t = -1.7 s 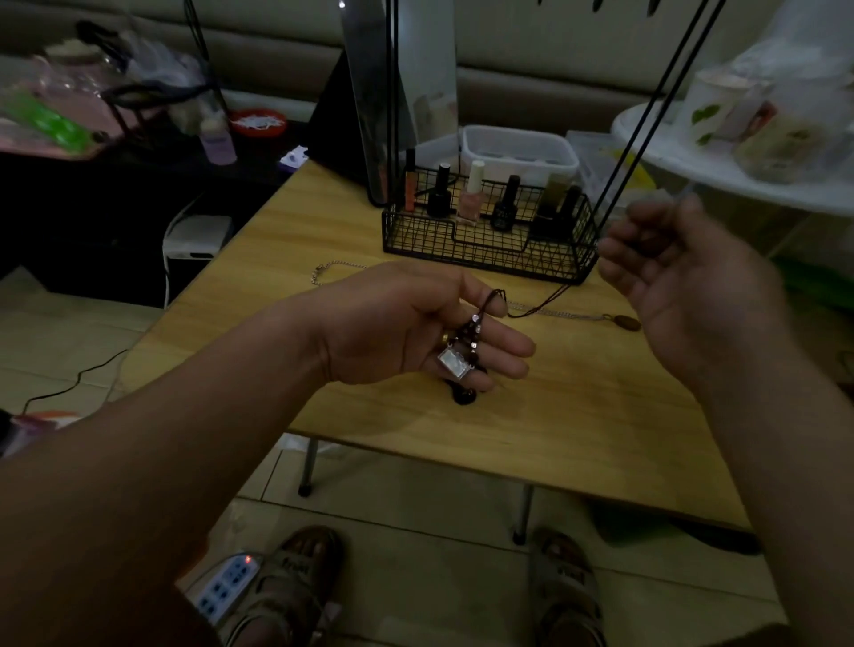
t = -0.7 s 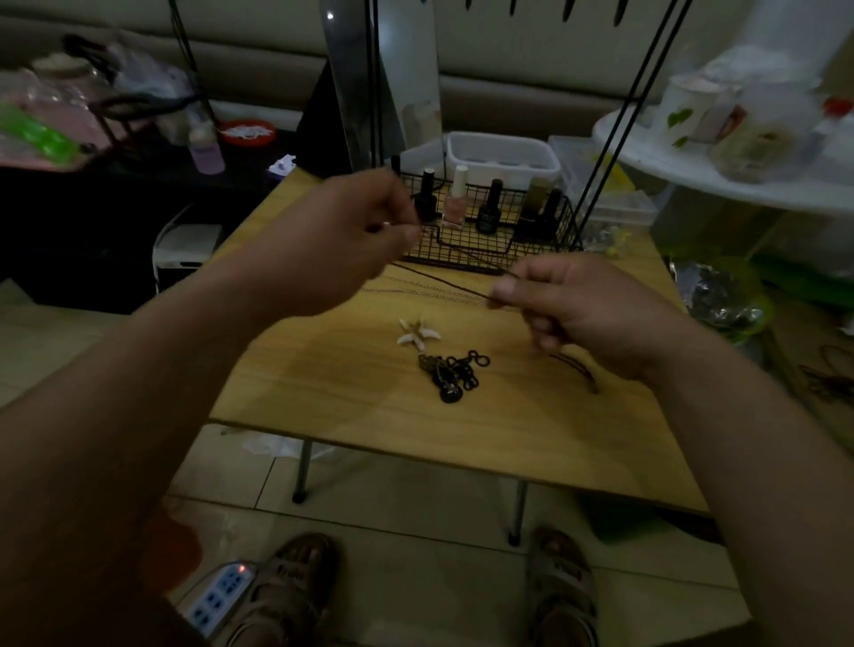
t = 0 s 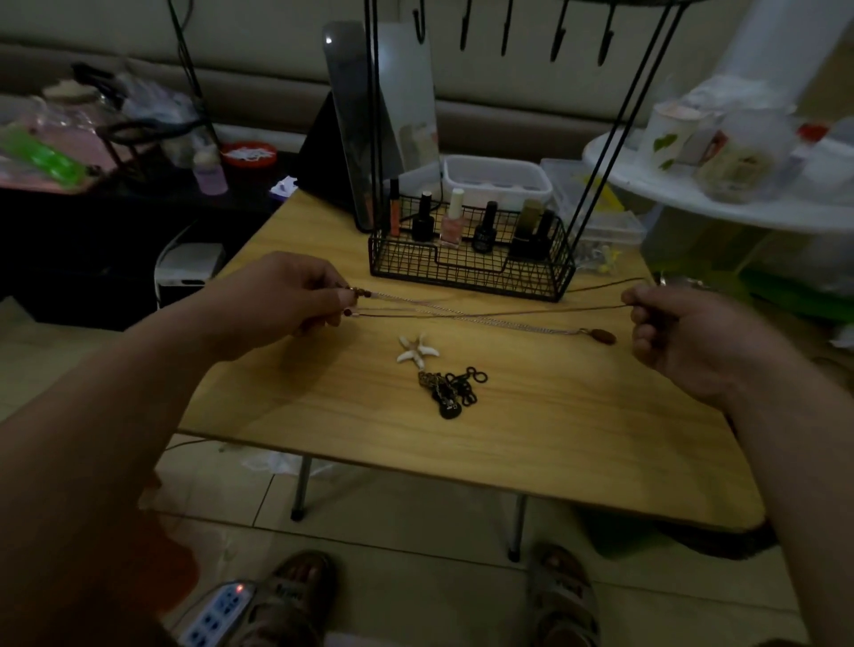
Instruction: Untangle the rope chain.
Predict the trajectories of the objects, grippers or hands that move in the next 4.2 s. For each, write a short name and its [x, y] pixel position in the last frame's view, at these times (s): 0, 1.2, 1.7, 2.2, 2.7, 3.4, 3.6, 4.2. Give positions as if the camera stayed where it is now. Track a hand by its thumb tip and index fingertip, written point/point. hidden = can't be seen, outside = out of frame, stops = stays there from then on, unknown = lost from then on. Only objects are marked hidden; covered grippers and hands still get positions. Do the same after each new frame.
black cord necklace with silver pendant: [467, 315] [426, 336] [434, 344] stops
gold chain with white starfish pendant: [419, 356] [419, 356] [415, 367] [406, 370] [444, 369] [411, 316] [402, 340] [467, 359]
black chain necklace with round pendant: [455, 391] [455, 391] [446, 391] [465, 394] [470, 391] [492, 382] [496, 376] [484, 379]
left hand: [348, 297]/[351, 307] [332, 303]/[330, 291] [411, 365]/[431, 346] [407, 377]/[420, 341] [439, 360]/[433, 360] [395, 300]/[410, 294] [400, 308]/[408, 314] [457, 362]/[452, 353]
right hand: [634, 293]/[620, 301] [585, 339]/[605, 350] [438, 407]/[434, 375] [479, 374]/[480, 376] [486, 362]/[485, 346] [485, 382]/[479, 357] [489, 383]/[481, 355] [485, 364]/[480, 349]

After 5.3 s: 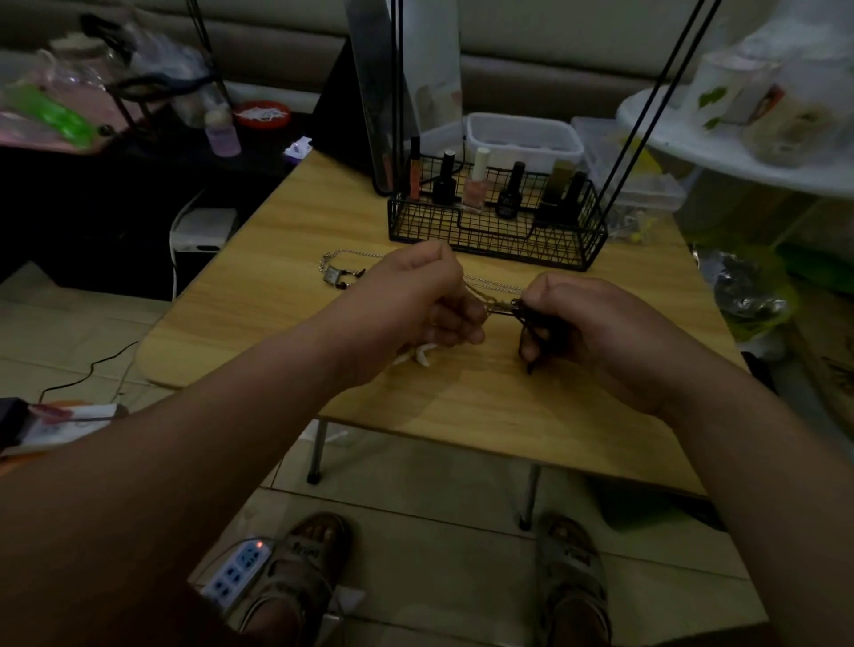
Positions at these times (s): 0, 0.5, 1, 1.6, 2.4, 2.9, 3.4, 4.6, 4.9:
gold chain with white starfish pendant: [474, 304] [454, 347] [454, 342] [440, 350] [439, 336] [442, 339] [479, 303] [465, 330] [460, 331]
black chain necklace with round pendant: [536, 331] [521, 334] [524, 334] [544, 323] [532, 332] [502, 343] stops
left hand: [458, 285]/[455, 289] [432, 267]/[444, 263] [422, 272]/[453, 256] [446, 304]/[454, 303] [448, 244]/[485, 218] [433, 218]/[464, 185] [429, 257]/[446, 238] [436, 248]/[438, 220] [452, 257]/[452, 222]
right hand: [522, 294]/[522, 324] [525, 296]/[543, 316] [554, 294]/[563, 294] [584, 245]/[590, 253] [494, 346]/[489, 332] [465, 318]/[455, 324] [538, 297]/[511, 290] [485, 294]/[479, 302] [470, 301]/[475, 302]

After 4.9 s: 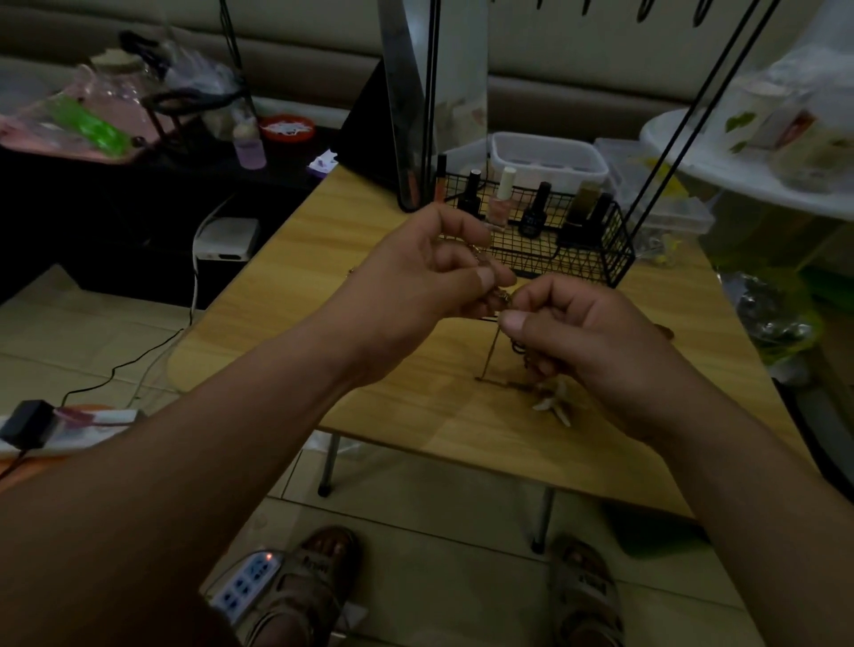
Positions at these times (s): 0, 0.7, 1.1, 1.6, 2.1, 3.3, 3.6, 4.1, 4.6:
gold chain with white starfish pendant: [491, 352] [502, 365] [521, 375] [528, 383] [532, 385] [523, 381] [503, 372] stops
left hand: [484, 278]/[485, 244] [493, 317]/[497, 318] [480, 304]/[491, 308] [490, 307]/[484, 312] [499, 313]/[498, 325] [492, 321]/[494, 324] [494, 332]/[495, 328] [499, 330]/[497, 328] [492, 321]/[496, 323]
right hand: [502, 323]/[506, 323] [514, 318]/[521, 321] [513, 317]/[513, 314] [506, 317]/[505, 321] [522, 321]/[517, 333] [514, 329]/[514, 317] [513, 324]/[513, 326] stops

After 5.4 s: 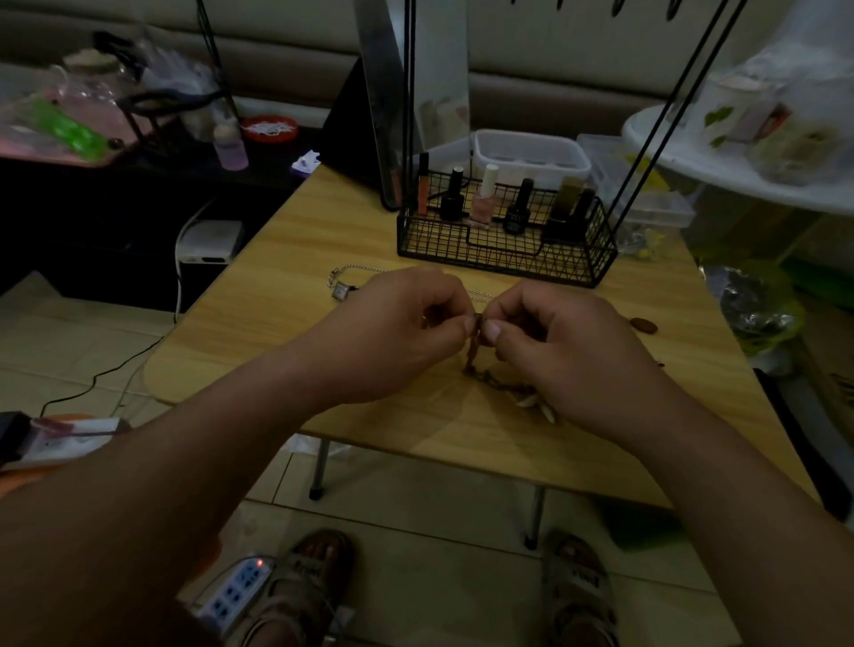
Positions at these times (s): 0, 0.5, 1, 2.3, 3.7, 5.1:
gold chain with white starfish pendant: [478, 370] [479, 370] [475, 371] [477, 363] [476, 318] [470, 323]
left hand: [467, 324]/[468, 332] [472, 334]/[466, 339] [472, 325]/[464, 332] [477, 331]/[468, 325] [461, 326]/[472, 301] [471, 308]/[473, 315]

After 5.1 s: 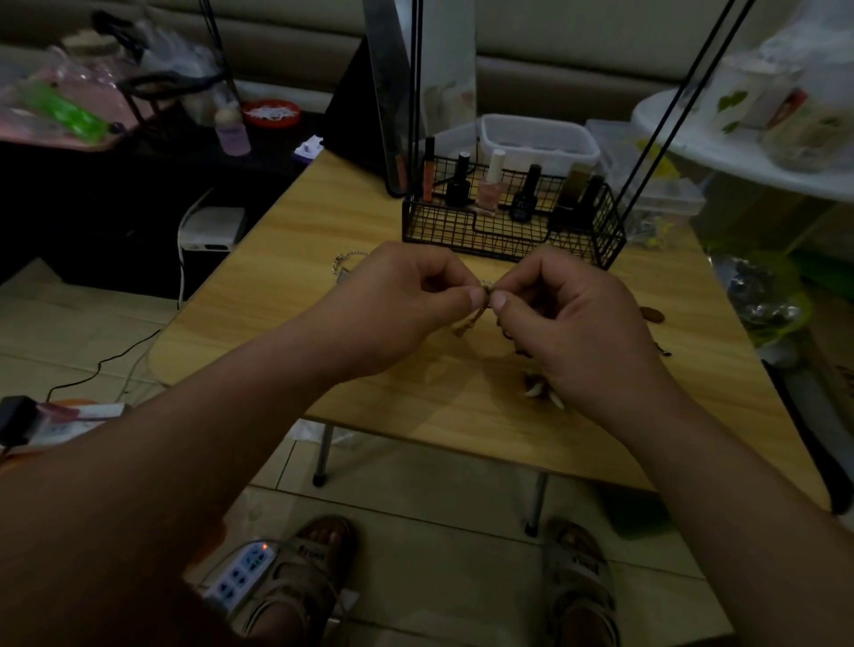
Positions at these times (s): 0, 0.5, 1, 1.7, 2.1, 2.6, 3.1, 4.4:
gold chain with white starfish pendant: [478, 310] [474, 316] [472, 345] [471, 346] [469, 347] [469, 296] [478, 294] [486, 311]
left hand: [478, 295]/[480, 301] [470, 303]/[469, 314] [467, 303]/[465, 310] [468, 307]/[472, 310] [467, 316]/[466, 318] [458, 277]/[460, 284] [453, 277]/[452, 282] [477, 303]/[476, 314]
right hand: [495, 299]/[497, 303] [485, 307]/[488, 311] [489, 300]/[485, 303] [481, 313]/[486, 298] [484, 317]/[483, 314] [455, 337]/[464, 309] [504, 311]/[486, 296] [496, 301]/[494, 303]

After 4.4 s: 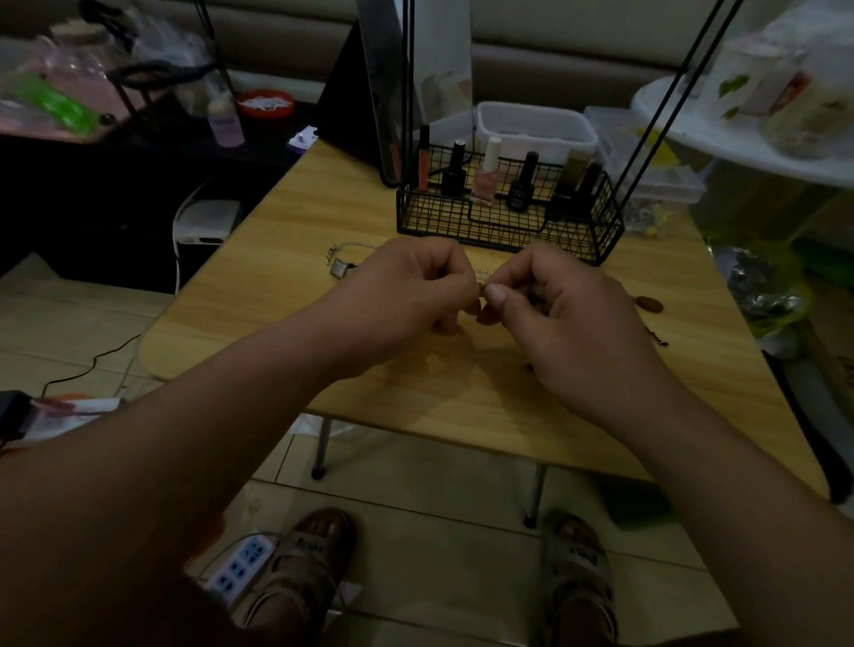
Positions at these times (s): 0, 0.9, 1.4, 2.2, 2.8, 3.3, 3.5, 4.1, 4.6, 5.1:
gold chain with white starfish pendant: [480, 300] [476, 297] [470, 307] [475, 309] [476, 300] [475, 303] [475, 302] [479, 300] [466, 310] [470, 316]
left hand: [472, 292]/[470, 303] [466, 300]/[469, 311] [461, 308]/[457, 316] [466, 309]/[467, 317] [465, 310]/[469, 311] [462, 300]/[462, 306] [457, 297]/[451, 299] [468, 307]/[457, 307] [461, 310]/[445, 306] [459, 319]/[471, 301]
right hand: [490, 289]/[488, 292] [488, 303]/[477, 298] [475, 313]/[471, 307] [480, 308]/[480, 314] [489, 290]/[479, 302] [492, 294]/[477, 312] [493, 290]/[476, 307] [493, 285]/[496, 299] [473, 317]/[475, 315] [481, 314]/[483, 317]

